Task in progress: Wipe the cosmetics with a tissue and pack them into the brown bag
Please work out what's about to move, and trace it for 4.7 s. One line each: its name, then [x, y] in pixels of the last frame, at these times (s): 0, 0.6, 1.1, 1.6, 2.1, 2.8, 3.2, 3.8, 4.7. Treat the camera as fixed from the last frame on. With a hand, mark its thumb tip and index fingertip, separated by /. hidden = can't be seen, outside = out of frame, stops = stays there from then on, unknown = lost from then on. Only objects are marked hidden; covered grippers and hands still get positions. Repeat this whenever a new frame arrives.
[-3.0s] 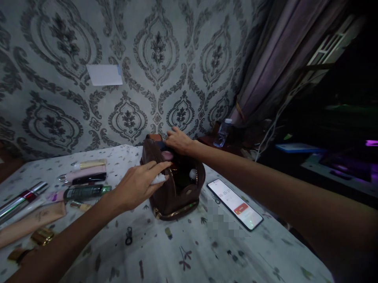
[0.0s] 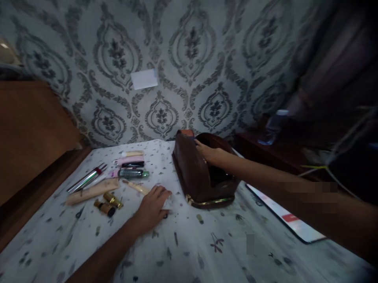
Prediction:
white tissue: [168, 203] [161, 204] [126, 206] [127, 209] [127, 208] [122, 204] hidden hidden [132, 193]
dark green cosmetic bottle: [132, 173] [132, 173] [132, 173] [130, 177] [129, 177] [125, 181] [141, 176] [138, 192] [145, 197]
cream-handled makeup brush: [137, 187] [137, 187] [137, 187] [137, 187] [137, 187] [137, 187] [131, 194] [115, 185] [115, 185]
left hand: [164, 209]/[172, 198] [165, 221]/[168, 201] [120, 213]/[130, 202] [123, 216]/[131, 206] [122, 216]/[131, 205] [118, 211]/[125, 203] [128, 205]/[136, 196] [98, 183]/[102, 179] [127, 194]/[136, 182]
right hand: [195, 156]/[187, 154] [203, 156]/[197, 152] [151, 202]/[144, 197] [142, 181]/[139, 173] [139, 179]/[140, 177] [134, 182]/[139, 182] [151, 180]/[156, 182] [149, 198]/[156, 196] [152, 199]/[157, 197]

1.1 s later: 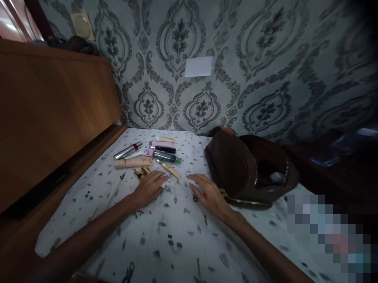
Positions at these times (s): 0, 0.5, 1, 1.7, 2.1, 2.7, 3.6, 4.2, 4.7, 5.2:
white tissue: [165, 181] [164, 184] [165, 183] [159, 179] hidden hidden [172, 172] [176, 172] [176, 173] [184, 177]
dark green cosmetic bottle: [166, 157] [165, 158] [167, 158] [165, 161] [184, 160] [182, 173] [186, 178] [186, 179] [186, 180] [185, 185]
cream-handled makeup brush: [169, 169] [169, 169] [169, 169] [169, 169] [169, 173] [156, 162] stops
left hand: [160, 185]/[169, 179] [160, 189]/[168, 183] [160, 188]/[168, 182] [155, 183]/[162, 179] [165, 181]/[172, 176] [141, 156]/[143, 154] [168, 172]/[177, 164] [177, 167]/[178, 167] [177, 169]/[177, 168] [188, 176]/[180, 180]
right hand: [191, 184]/[184, 178] [176, 165]/[173, 157] [176, 162]/[175, 161] [173, 164]/[175, 165] [193, 166]/[194, 169] [192, 180]/[194, 181] [192, 182]/[194, 182] [190, 185]/[192, 184] [193, 184]/[192, 178] [185, 191]/[189, 176]

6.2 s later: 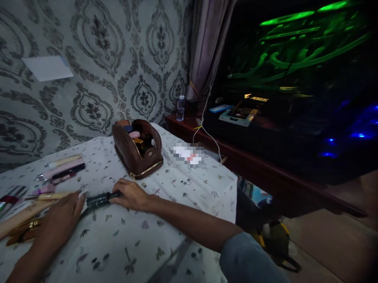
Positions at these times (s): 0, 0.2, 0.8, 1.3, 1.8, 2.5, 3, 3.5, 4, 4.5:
white tissue: [83, 202] [90, 205] [98, 204] [83, 215] [72, 218] [83, 216] [104, 208] [73, 223] [60, 236] [62, 238]
dark green cosmetic bottle: [98, 200] [101, 201] [106, 203] [99, 208] [90, 213] [95, 211] [111, 205] [93, 214] [83, 222] [85, 221]
left hand: [84, 198]/[83, 198] [87, 203]/[91, 200] [90, 205]/[98, 202] [83, 213]/[82, 208] [71, 223]/[74, 216] [82, 218]/[83, 203] [104, 212]/[102, 203] [73, 228]/[73, 218] [63, 243]/[60, 226] [64, 242]/[61, 221]
right hand: [110, 202]/[112, 195] [109, 201]/[115, 195] [110, 209]/[114, 199] [110, 210]/[112, 199] [103, 215]/[104, 205] [104, 215]/[105, 205] [105, 215]/[105, 205] [106, 216]/[107, 208] stops

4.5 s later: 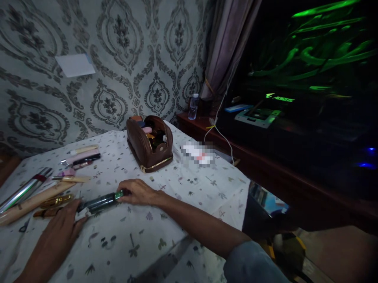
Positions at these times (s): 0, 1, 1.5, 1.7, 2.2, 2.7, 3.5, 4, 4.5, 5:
white tissue: [81, 215] [115, 190] [88, 210] [89, 212] [115, 204] [102, 210] [89, 226] [109, 208] [91, 222] [83, 227]
dark green cosmetic bottle: [101, 203] [119, 193] [103, 204] [105, 205] [119, 202] [111, 206] [105, 213] [117, 207] [108, 213] [101, 214]
left hand: [83, 219]/[81, 201] [112, 190]/[114, 186] [89, 202]/[90, 208] [89, 212]/[93, 202] [116, 206]/[116, 190] [102, 202]/[107, 202] [91, 232]/[93, 210] [111, 202]/[114, 195] [93, 225]/[92, 220] [88, 233]/[84, 220]
right hand: [118, 202]/[118, 196] [121, 201]/[112, 180] [120, 201]/[115, 197] [119, 203]/[115, 197] [118, 207]/[113, 203] [118, 208]/[115, 204] [118, 213]/[116, 207] [117, 215]/[117, 208] [119, 215]/[115, 208] [110, 215]/[110, 206]

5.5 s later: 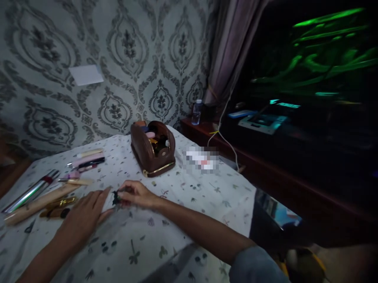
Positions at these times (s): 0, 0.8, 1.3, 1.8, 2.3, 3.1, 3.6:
white tissue: [109, 201] [95, 215] [102, 213] [120, 198] [97, 218] [119, 202] [106, 213]
dark green cosmetic bottle: [116, 197] [111, 202] [115, 202] [127, 191] [112, 206] [125, 197] [116, 206]
left hand: [112, 209]/[111, 191] [101, 215]/[101, 202] [106, 217]/[106, 198] [123, 201]/[123, 181] [101, 222]/[102, 203] [119, 206]/[120, 187] [104, 218]/[108, 200]
right hand: [115, 195]/[119, 193] [122, 196]/[119, 190] [118, 191]/[123, 191] [121, 200]/[120, 194] [121, 202]/[117, 196] [120, 202]/[120, 197] [123, 207]/[117, 201]

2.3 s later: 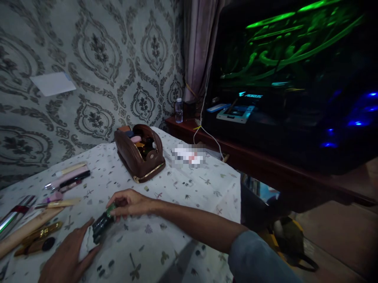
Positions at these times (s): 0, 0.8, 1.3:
white tissue: [88, 240] [111, 216] [97, 232]
dark green cosmetic bottle: [102, 223] [116, 209] [107, 222]
left hand: [94, 243]/[93, 222] [112, 221]/[110, 200] [96, 238]/[99, 216]

